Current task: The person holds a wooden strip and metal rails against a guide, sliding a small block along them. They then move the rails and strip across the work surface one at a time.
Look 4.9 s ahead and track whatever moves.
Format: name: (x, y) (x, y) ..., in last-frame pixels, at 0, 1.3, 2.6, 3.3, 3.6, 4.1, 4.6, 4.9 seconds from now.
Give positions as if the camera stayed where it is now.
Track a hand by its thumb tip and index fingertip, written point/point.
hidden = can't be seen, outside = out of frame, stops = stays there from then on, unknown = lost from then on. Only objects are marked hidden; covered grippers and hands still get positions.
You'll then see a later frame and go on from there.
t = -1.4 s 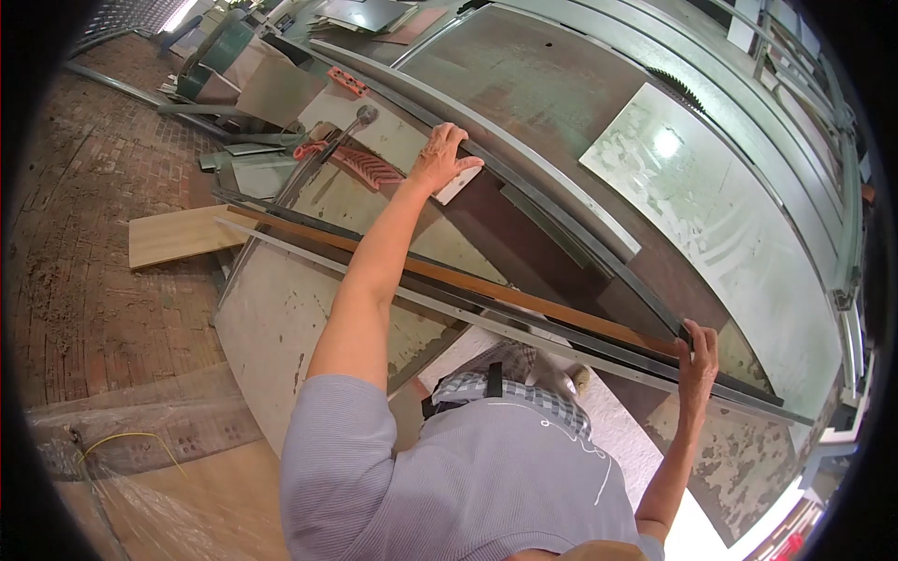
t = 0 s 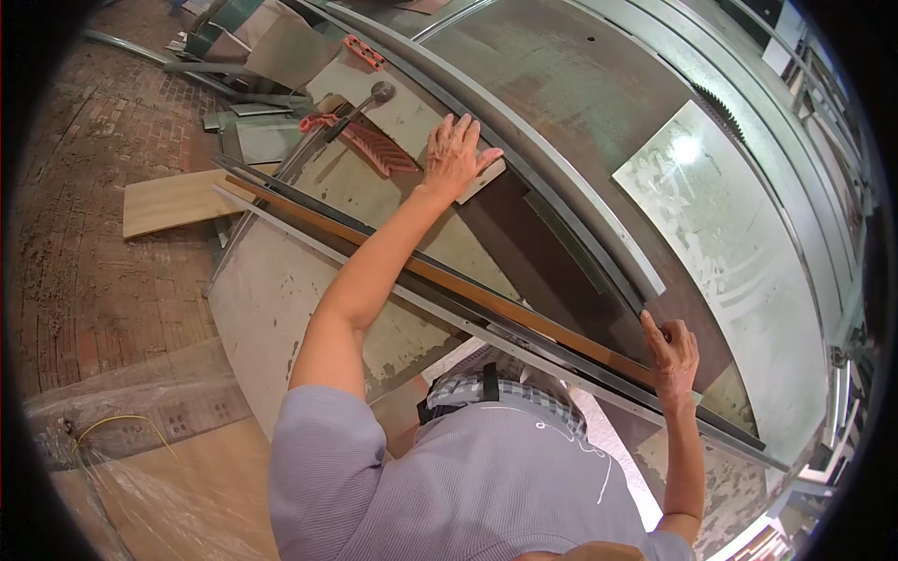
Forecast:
long dark grey metal rail: (456, 123) (442, 88) (396, 64) (377, 56) (373, 54) (367, 56) (363, 48) (349, 46)
left hand: (498, 154)/(473, 122) (448, 93)/(425, 87) (456, 90)/(426, 85) (423, 65)/(395, 64) (420, 66)/(402, 63) (419, 79)/(408, 79) (399, 69)/(399, 66) (397, 64)/(387, 59)
right hand: (657, 336)/(646, 314) (597, 267)/(582, 231) (538, 190)/(517, 160) (484, 135)/(466, 116) (459, 116)/(449, 104) (439, 102)/(433, 95) (421, 84)/(419, 79) (425, 81)/(427, 78)

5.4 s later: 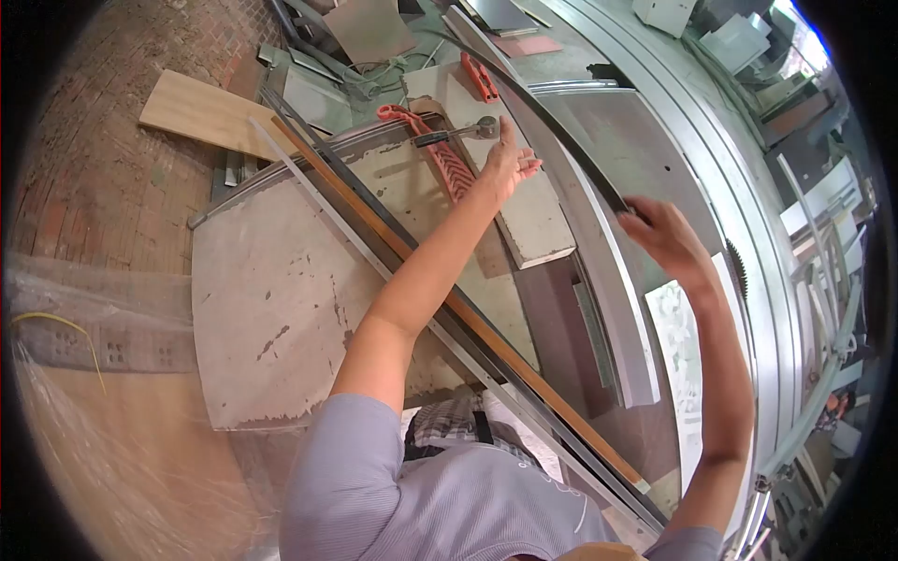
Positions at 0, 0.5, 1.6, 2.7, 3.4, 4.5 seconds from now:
long dark grey metal rail: (540, 112) (618, 343) (581, 401) (588, 489) (574, 438) outside
long silver-grey metal rail: (456, 349) (456, 349) (456, 349) (456, 349) (456, 349) (552, 427)
left hand: (502, 115)/(509, 139) (516, 172)/(564, 188) (615, 493)/(614, 485) (591, 495)/(597, 491) (593, 453)/(586, 452) (497, 535)/(504, 535)
right hand: (627, 216)/(630, 214) (647, 535)/(657, 513) outside outside (688, 547)/(702, 534) (641, 545)/(650, 542)

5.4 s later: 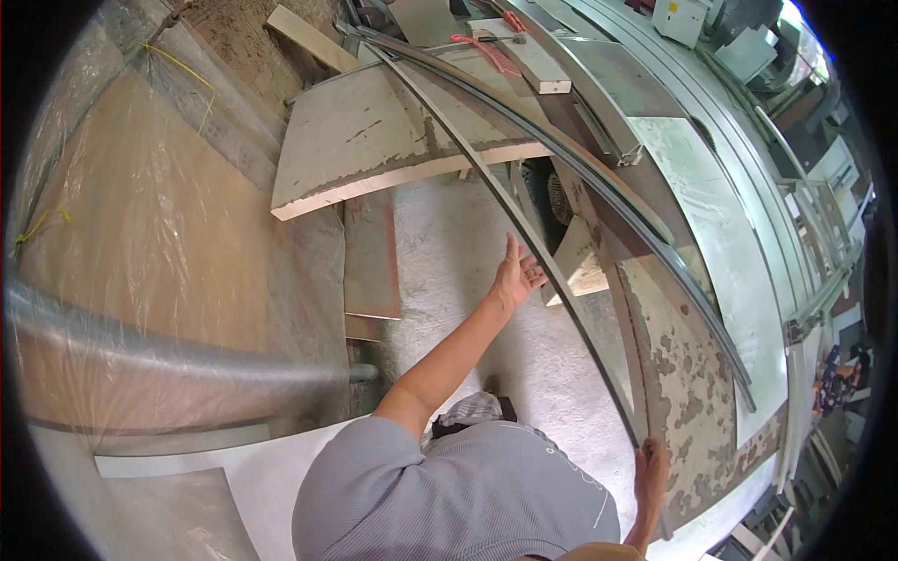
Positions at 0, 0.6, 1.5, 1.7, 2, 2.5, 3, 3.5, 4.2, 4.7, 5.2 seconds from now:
long silver-grey metal rail: (530, 241) (560, 342) (556, 388) (562, 380) (617, 368) (648, 365) (674, 340) (685, 346) (676, 315) (676, 288) (673, 263)
left hand: (510, 233)/(528, 246) (568, 357)/(576, 361) (575, 414)/(584, 415) (590, 415)/(598, 414) (648, 408)/(654, 408) (678, 386)/(680, 390) (694, 355)/(692, 360) (711, 382)/(715, 356) (699, 389)/(705, 360) (705, 351)/(708, 322) (703, 312)/(702, 285)
right hand: (642, 453)/(652, 441) outside/(647, 553) outside outside outside outside outside outside outside outside/(715, 559) (718, 541)/(725, 538)

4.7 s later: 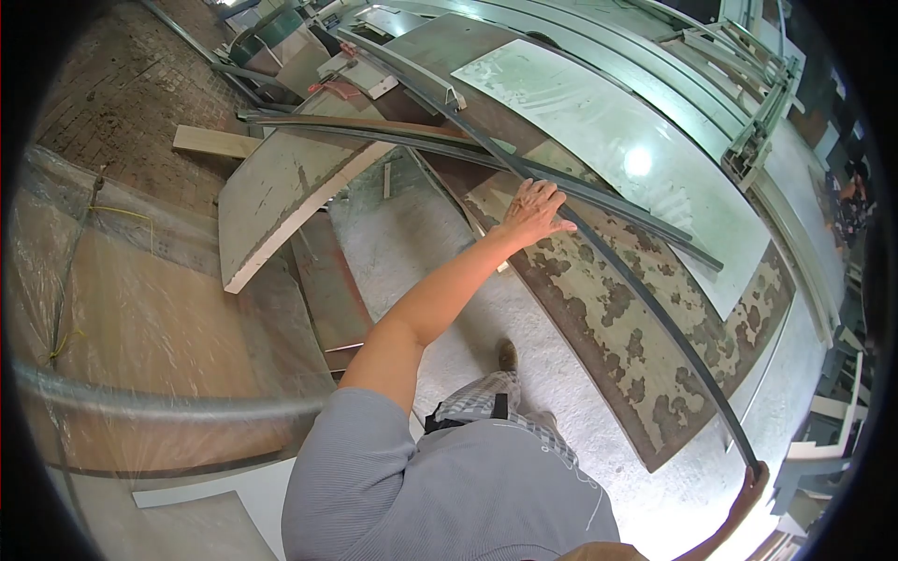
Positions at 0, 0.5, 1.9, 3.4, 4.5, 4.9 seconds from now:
long silver-grey metal rail: (540, 188) (524, 164) (483, 127) (494, 129) (496, 130) (472, 115)
left hand: (572, 228)/(561, 198) (550, 191)/(535, 168) (500, 144)/(489, 124) (494, 129)/(478, 101) (511, 147)/(497, 124) (488, 132)/(475, 112)
right hand: (753, 471)/(762, 463) (751, 442)/(761, 434) (733, 363)/(744, 359) (695, 310)/(706, 312) (682, 285)/(695, 284) (653, 255)/(667, 258)

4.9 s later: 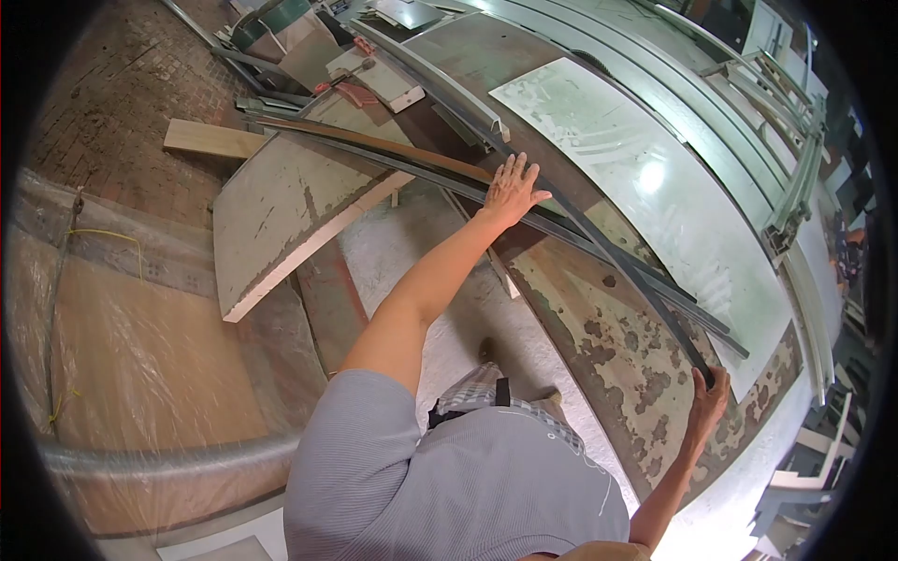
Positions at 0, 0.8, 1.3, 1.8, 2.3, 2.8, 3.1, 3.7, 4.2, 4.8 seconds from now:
long silver-grey metal rail: (536, 177) (498, 149) (482, 135) (476, 128) (468, 115) (478, 117) (480, 119) (458, 103) (450, 91) (436, 83)
left hand: (547, 194)/(533, 164) (513, 162)/(500, 134) (495, 147)/(482, 123) (491, 144)/(472, 120) (480, 132)/(463, 107) (481, 133)/(466, 106) (478, 131)/(463, 105) (458, 115)/(446, 93) (454, 107)/(443, 86) (440, 98)/(430, 79)
right hand: (701, 369)/(711, 371) (667, 325)/(680, 325) (647, 304)/(659, 305) (644, 296)/(656, 297) (633, 269)/(647, 270) (633, 269)/(647, 268) (623, 269)/(639, 266) (593, 234)/(610, 232) (582, 222)/(598, 219) (556, 201)/(572, 196)

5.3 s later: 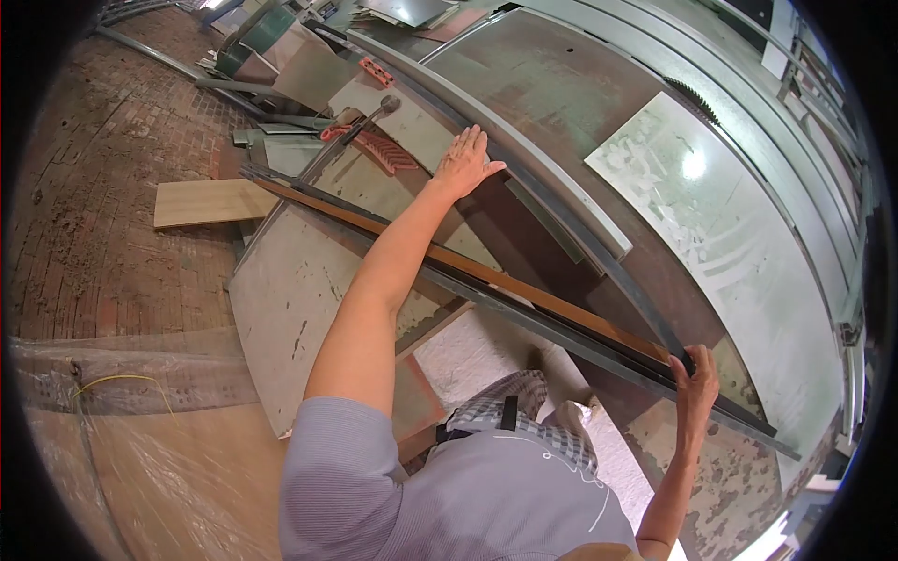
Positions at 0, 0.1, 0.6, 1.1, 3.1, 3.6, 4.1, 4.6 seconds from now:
long silver-grey metal rail: (502, 158) (497, 152) (471, 142) (498, 164) (442, 124) (431, 112) (415, 100) (398, 92)
left hand: (502, 165)/(481, 131) (498, 161)/(478, 128) (488, 149)/(468, 118) (554, 209)/(527, 170) unknown
right hand: (674, 360)/(691, 352) (671, 353)/(687, 346) (651, 337)/(663, 325) (650, 342)/(663, 329) (596, 276)/(600, 253) (569, 245)/(569, 219) (534, 210)/(535, 187) (529, 193)/(508, 167)

